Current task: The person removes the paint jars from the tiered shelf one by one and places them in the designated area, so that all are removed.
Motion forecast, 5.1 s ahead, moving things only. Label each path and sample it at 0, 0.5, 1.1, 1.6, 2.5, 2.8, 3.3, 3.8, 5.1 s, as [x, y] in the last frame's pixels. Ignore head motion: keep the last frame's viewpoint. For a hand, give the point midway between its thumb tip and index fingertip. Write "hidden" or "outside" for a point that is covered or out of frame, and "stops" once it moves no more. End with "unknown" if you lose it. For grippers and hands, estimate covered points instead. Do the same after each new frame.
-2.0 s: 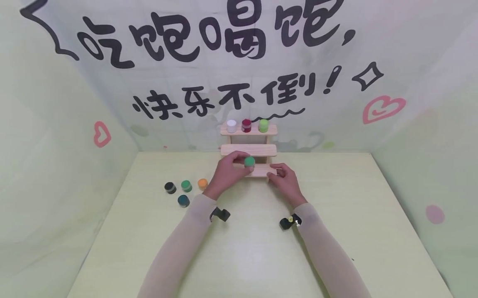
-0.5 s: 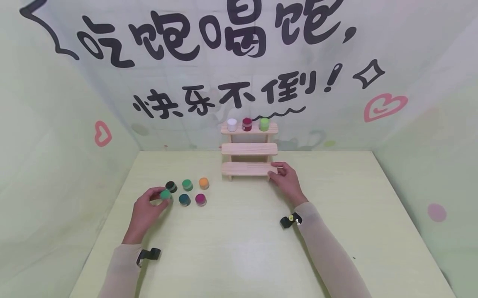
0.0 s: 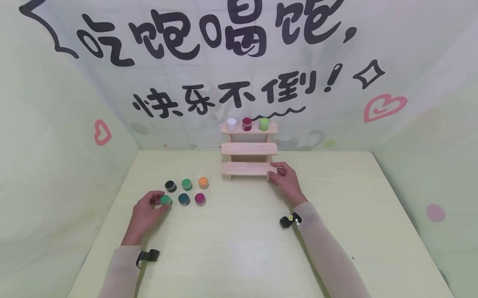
white paint jar: [232, 124] [232, 124] [232, 124] [232, 124] [231, 124] [224, 134] [213, 163] [202, 194] [196, 218]
left hand: [165, 199] [168, 183] [189, 161] [215, 137] [233, 123] [227, 133] [214, 162] [204, 194] [198, 195]

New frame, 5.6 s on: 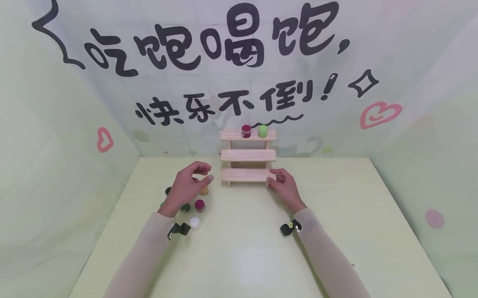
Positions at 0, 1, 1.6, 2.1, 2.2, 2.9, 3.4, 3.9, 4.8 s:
dark red paint jar: [246, 131] [246, 131] [246, 130] [236, 137] [232, 142] [204, 173] [184, 201] [179, 217] [180, 220]
left hand: [212, 173] [242, 129] [249, 130] [239, 136] [234, 141] [205, 173] [185, 200] [180, 218] [176, 201]

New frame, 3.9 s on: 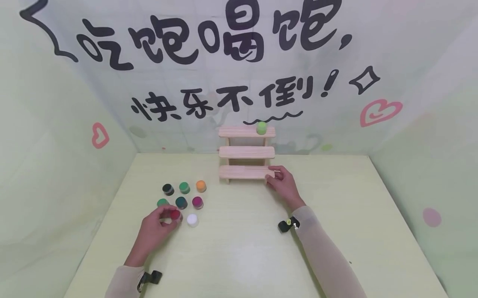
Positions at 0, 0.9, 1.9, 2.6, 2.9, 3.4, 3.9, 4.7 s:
lime green paint jar: [261, 128] [261, 128] [261, 128] [261, 128] [262, 128] [257, 130] [243, 138] [202, 170]
left hand: [177, 216] [173, 199] [217, 156] [251, 130] [262, 126] [261, 129] [247, 135] [205, 167]

